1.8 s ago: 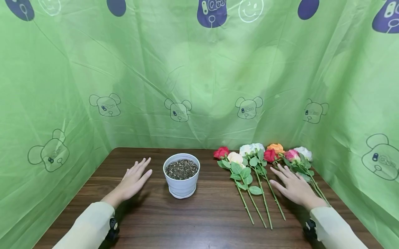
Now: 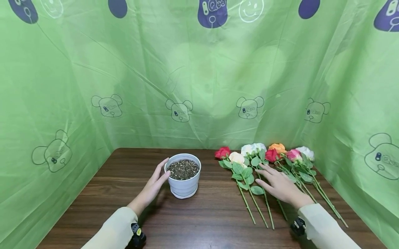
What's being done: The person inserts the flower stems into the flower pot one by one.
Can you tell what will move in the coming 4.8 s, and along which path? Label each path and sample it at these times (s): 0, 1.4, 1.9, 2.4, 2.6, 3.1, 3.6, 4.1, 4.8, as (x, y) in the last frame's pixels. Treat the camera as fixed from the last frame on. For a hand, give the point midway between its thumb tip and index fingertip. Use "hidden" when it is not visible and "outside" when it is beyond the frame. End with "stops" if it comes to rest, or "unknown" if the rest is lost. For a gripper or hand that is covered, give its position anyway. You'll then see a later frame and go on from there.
red artificial rose: (235, 178) (235, 178) (233, 175) (227, 147) (223, 139) (210, 120) (203, 114) (194, 122) (175, 124)
right hand: (256, 177) (238, 191) (237, 187) (230, 168) (225, 162) (206, 147) (193, 144) (180, 144) (171, 149)

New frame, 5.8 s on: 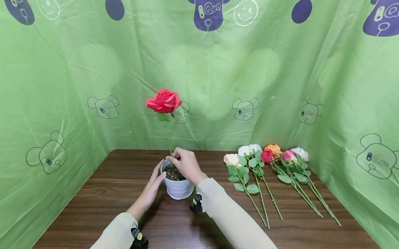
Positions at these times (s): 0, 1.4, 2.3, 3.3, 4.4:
right hand: (168, 159) (166, 162) (169, 158) (205, 167) (248, 196)

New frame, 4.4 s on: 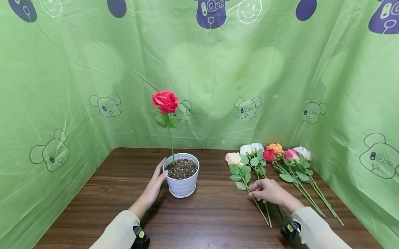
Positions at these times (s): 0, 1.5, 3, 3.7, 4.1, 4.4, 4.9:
peach artificial rose: (246, 185) (241, 172) (213, 123) (197, 122) (191, 126) (189, 128) (183, 126)
right hand: (250, 195) (245, 185) (209, 149) (189, 144) (183, 144) (181, 145) (179, 146)

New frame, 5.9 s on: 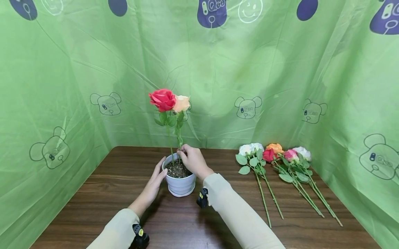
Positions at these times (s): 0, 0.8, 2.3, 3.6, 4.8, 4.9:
right hand: (177, 153) (178, 154) (177, 156) (181, 156) (213, 164) (218, 165)

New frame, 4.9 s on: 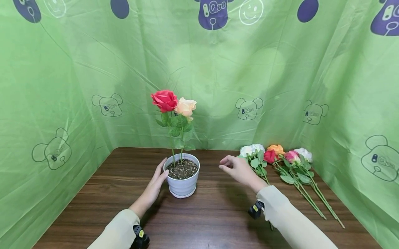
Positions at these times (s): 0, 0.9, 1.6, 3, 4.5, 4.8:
white artificial rose: (256, 170) (256, 170) (259, 181) (254, 167) (232, 125) (228, 117)
right hand: (219, 166) (254, 184) (262, 195) (258, 185) (228, 158) (218, 152)

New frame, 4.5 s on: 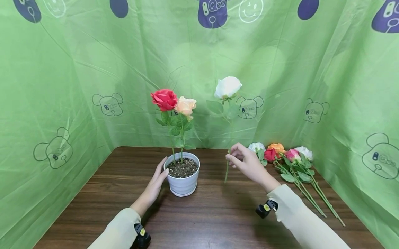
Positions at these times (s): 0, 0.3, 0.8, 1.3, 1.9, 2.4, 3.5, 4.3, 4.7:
white artificial rose: (230, 123) (226, 116) (219, 105) (196, 104) (193, 113) (189, 117) (189, 124) stops
right hand: (228, 157) (218, 151) (204, 141) (190, 141) (188, 143) (188, 145) (188, 151) (187, 155) (188, 155)

